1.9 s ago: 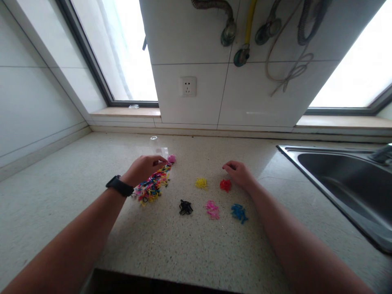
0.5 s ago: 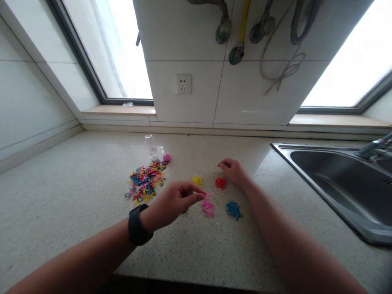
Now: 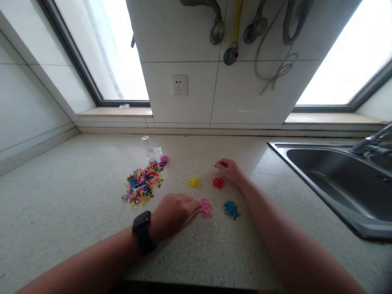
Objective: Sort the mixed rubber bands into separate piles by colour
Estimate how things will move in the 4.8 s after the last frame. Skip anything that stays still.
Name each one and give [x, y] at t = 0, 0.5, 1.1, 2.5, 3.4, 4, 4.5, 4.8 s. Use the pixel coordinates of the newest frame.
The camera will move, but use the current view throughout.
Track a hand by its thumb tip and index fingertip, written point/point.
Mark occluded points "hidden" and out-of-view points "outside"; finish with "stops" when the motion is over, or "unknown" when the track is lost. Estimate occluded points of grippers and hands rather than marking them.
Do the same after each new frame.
black rubber band: hidden hidden hidden [160, 179] [161, 177] [175, 172] [205, 164] [206, 163]
left hand: [201, 211]/[199, 211] [209, 230]/[207, 226] outside outside outside outside outside outside
right hand: [216, 164]/[215, 167] [217, 165]/[215, 168] [216, 165]/[215, 168] [165, 177]/[168, 177] [165, 174]/[168, 175] [179, 172]/[179, 173] [206, 168]/[206, 170] [209, 166]/[207, 170]

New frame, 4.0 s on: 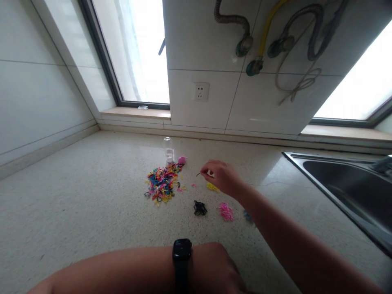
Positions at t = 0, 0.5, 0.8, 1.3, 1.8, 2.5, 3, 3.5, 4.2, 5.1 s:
black rubber band: [198, 174] [230, 168] [233, 167] [212, 193] [202, 213] [199, 218] stops
small pink rubber band: [194, 185] [194, 185] [194, 185] [194, 185] [194, 185] [194, 185] [194, 186] [194, 186] [213, 189] [227, 208]
left hand: outside outside outside outside outside outside [211, 196]/[209, 195] [195, 184]/[190, 184] [216, 190]/[211, 193] [230, 208]/[228, 207]
right hand: [204, 174]/[203, 175] [233, 172]/[230, 174] [238, 171]/[234, 175] [219, 195]/[217, 197] [206, 212]/[206, 212] [237, 169]/[235, 175] stops

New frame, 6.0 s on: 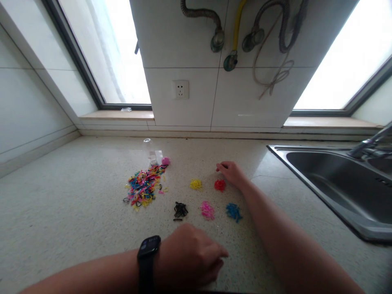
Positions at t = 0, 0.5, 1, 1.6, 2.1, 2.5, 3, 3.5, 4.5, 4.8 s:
yellow rubber band: [165, 190] [165, 190] [165, 190] [165, 190] [182, 182] [200, 172] [205, 171] [199, 176] hidden hidden
left hand: [220, 264]/[226, 257] outside outside outside/[226, 293] outside/[225, 293] outside/[227, 293] outside outside outside outside/[226, 293]
right hand: [217, 165]/[217, 172] [216, 166]/[216, 172] [194, 173]/[193, 175] [167, 190]/[167, 188] [182, 185]/[182, 186] [202, 172]/[200, 175] [206, 172]/[205, 175] [200, 177]/[199, 178] [219, 164]/[218, 171] [217, 164]/[216, 171]

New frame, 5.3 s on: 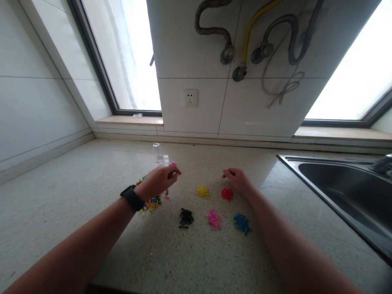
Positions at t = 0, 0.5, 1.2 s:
left hand: [179, 176]/[180, 177] [164, 174]/[166, 171] [163, 172]/[163, 172]

